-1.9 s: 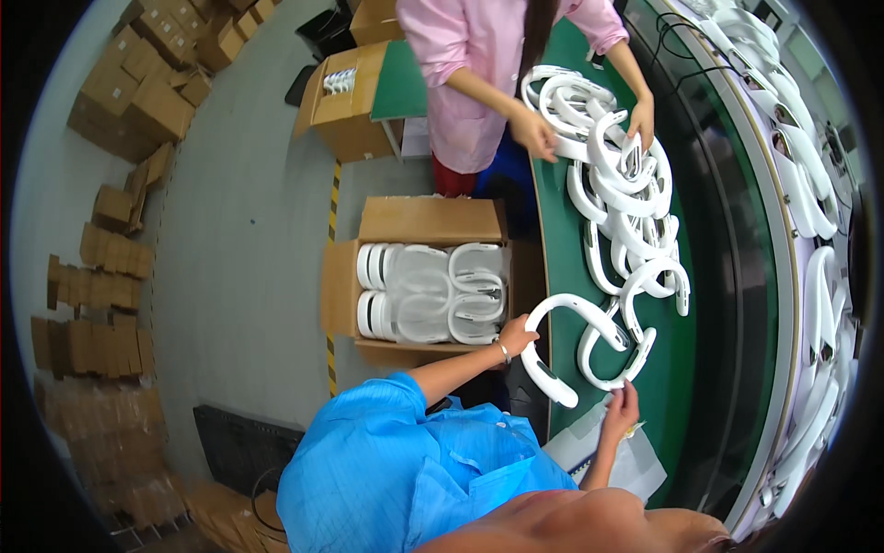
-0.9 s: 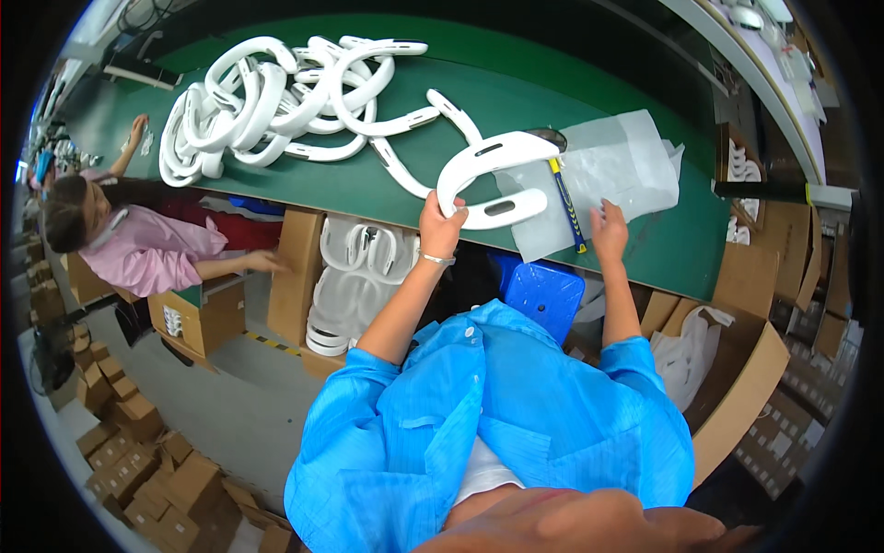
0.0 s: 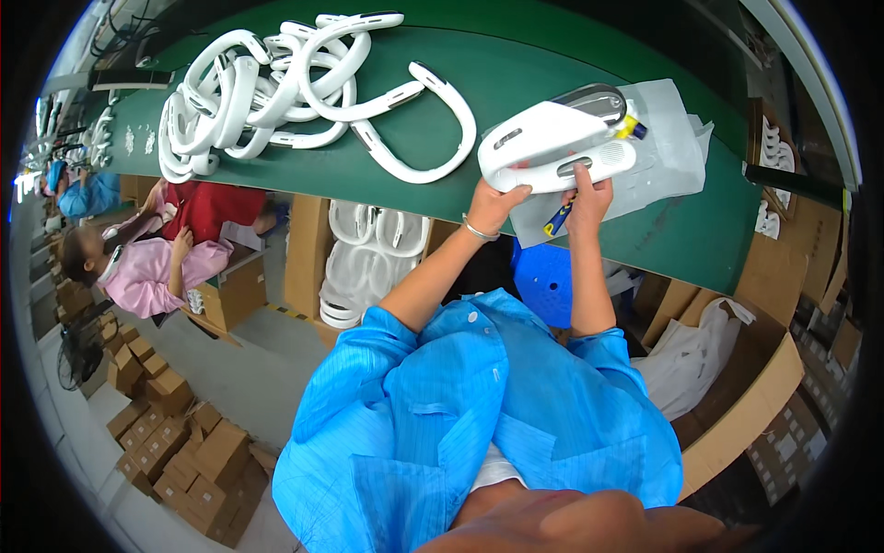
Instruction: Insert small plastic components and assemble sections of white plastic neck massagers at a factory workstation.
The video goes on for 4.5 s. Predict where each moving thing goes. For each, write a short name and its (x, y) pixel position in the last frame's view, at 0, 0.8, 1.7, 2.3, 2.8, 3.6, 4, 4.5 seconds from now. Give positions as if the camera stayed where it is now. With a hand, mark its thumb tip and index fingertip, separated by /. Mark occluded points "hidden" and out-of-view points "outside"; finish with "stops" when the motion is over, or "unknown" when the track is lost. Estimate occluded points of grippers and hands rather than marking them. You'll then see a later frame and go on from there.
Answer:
white neck massager: (541, 145) (568, 140) (561, 156) (515, 169) (552, 151) (614, 162) (642, 174) (642, 174)
white neck massager: (421, 133) (421, 133) (421, 133) (421, 133) (421, 133) (421, 133) (423, 134) (510, 157)
yellow and blue mallet with white cloth pad: (597, 173) (574, 195) (576, 181) (552, 181) (556, 168) (614, 179) (666, 190) (576, 184)
left hand: (523, 189)/(510, 157) (538, 155)/(529, 123) (535, 169)/(524, 136) (496, 187)/(481, 163) (516, 178)/(497, 155) (568, 212)/(558, 182) (393, 146)/(382, 154) (489, 181)/(449, 161)
right hand: (578, 165)/(586, 159) (579, 204)/(565, 199) (575, 198)/(581, 183) (554, 211)/(559, 195) (564, 203)/(569, 188) (608, 190)/(623, 176) (662, 210)/(669, 197) (584, 214)/(588, 190)

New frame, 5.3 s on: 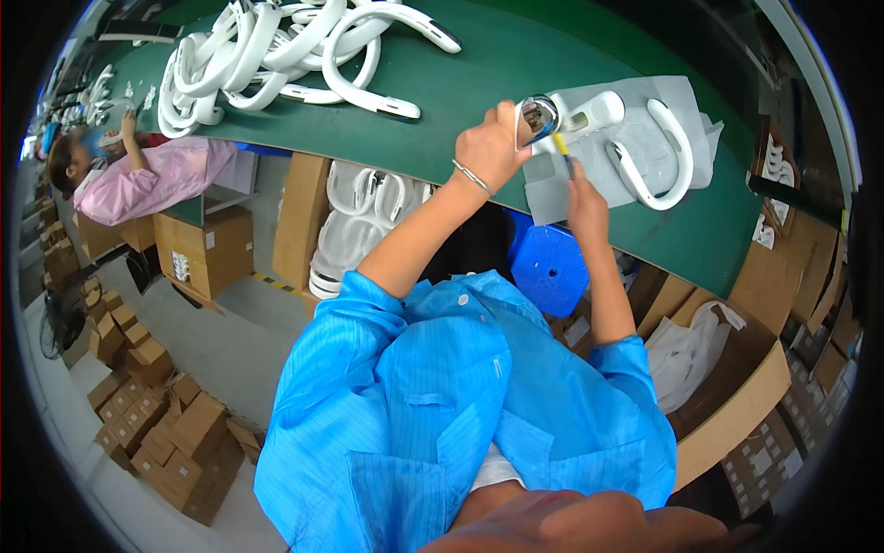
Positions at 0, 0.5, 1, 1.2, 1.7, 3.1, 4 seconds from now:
white neck massager: (564, 122) (526, 133) (541, 140) (548, 138) (537, 133) (669, 141) (669, 141)
white neck massager: (370, 55) (370, 55) (370, 55) (370, 55) (370, 55) (428, 71) (460, 115)
yellow and blue mallet with white cloth pad: (565, 152) (574, 155) (543, 164) (551, 151) (556, 165) (618, 156) (480, 129)
left hand: (530, 151)/(509, 114) (495, 140)/(472, 111) (510, 157)/(487, 132) (511, 160)/(489, 135) (514, 149)/(495, 137) (467, 152)/(467, 118) (443, 142)/(423, 88)
right hand: (571, 185)/(576, 161) (573, 190)/(576, 168) (554, 195)/(557, 173) (562, 185)/(566, 164) (560, 192)/(576, 163) (602, 179)/(598, 165) (500, 153)/(492, 124)

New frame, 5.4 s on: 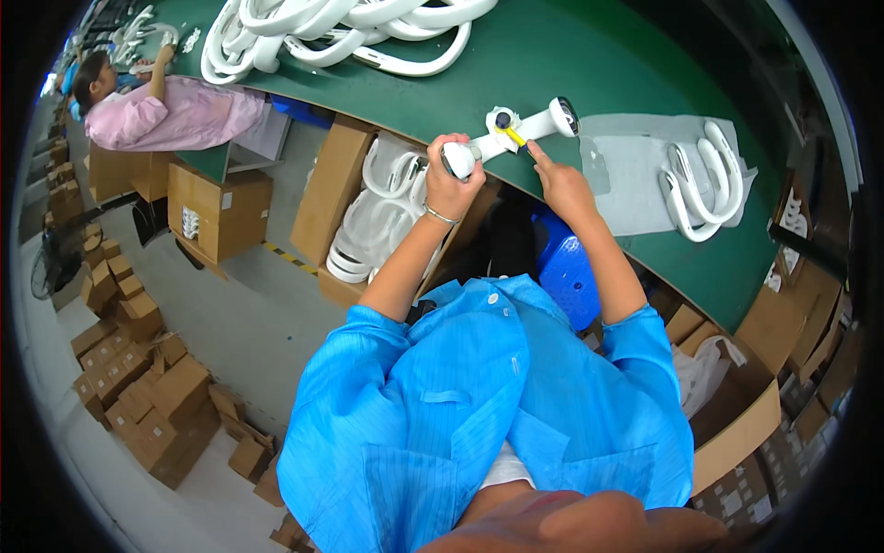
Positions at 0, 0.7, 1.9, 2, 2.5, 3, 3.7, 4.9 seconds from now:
white neck massager: (508, 138) (562, 128) (668, 151) stops
white neck massager: hidden hidden (410, 0) (416, 2) (508, 85) (538, 114) (538, 98) (541, 88)
yellow and blue mallet with white cloth pad: (519, 141) (586, 188) (621, 116) (618, 113) (602, 122) (538, 138) (555, 127) (589, 129)
left hand: (478, 160)/(451, 134) (518, 141)/(495, 120) (377, 16)/(388, 30) (378, 17)/(387, 33) (480, 109)/(455, 98) (494, 134)/(470, 117) (507, 129)/(481, 103) (504, 105)/(483, 84)
right hand: (543, 169)/(534, 138) (590, 214)/(599, 185) (609, 136)/(609, 120) (604, 133)/(604, 118) (598, 150)/(596, 129) (549, 171)/(548, 140) (572, 161)/(569, 131) (592, 164)/(598, 134)

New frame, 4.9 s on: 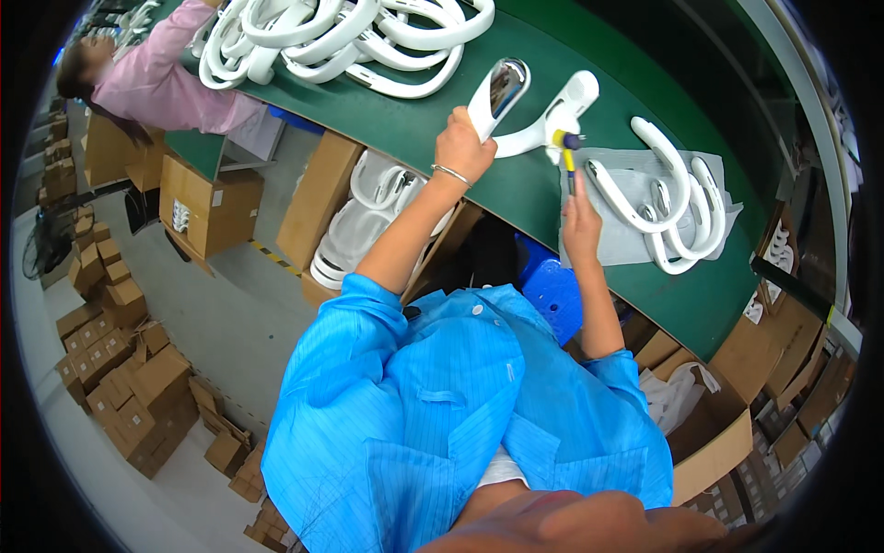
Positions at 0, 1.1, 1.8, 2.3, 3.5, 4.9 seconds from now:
white neck massager: (645, 187) (644, 197) (425, 230) (439, 238) (408, 236) (376, 224)
white neck massager: (525, 122) (441, 172) (377, 284) (367, 224) (366, 221) (360, 222)
yellow and blue mallet with white cloth pad: (569, 165) (570, 238) stops
left hand: (487, 137)/(468, 115) (417, 200)/(397, 189) (367, 310)/(352, 305) (349, 244)/(340, 237) stops
right hand: (569, 199)/(577, 170) (667, 210)/(654, 211) (460, 242)/(461, 243) (474, 251)/(473, 251) (440, 249)/(443, 244) (402, 233)/(405, 231)

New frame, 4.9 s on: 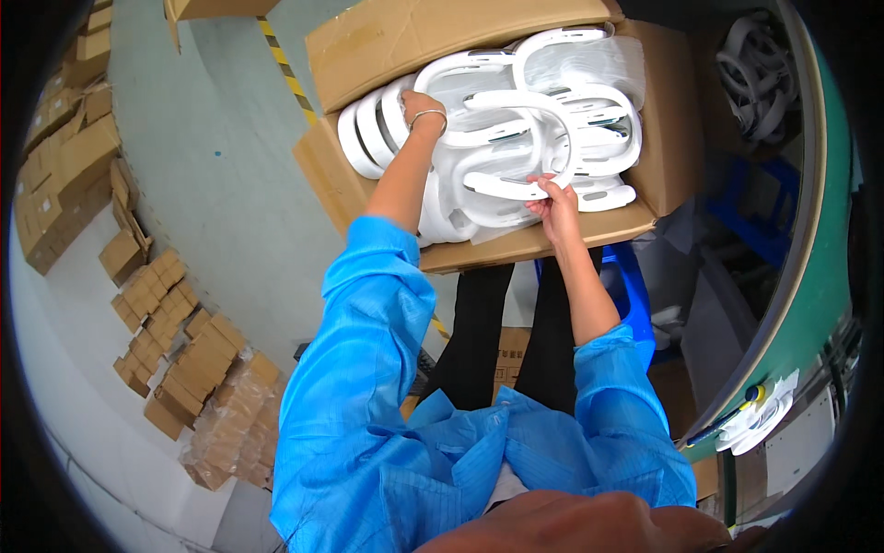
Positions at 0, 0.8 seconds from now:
white neck massager: (532, 144) (492, 126)
left hand: (426, 105)/(412, 99) (469, 180)/(472, 160)
right hand: (543, 180)/(543, 177) (510, 157)/(507, 166)

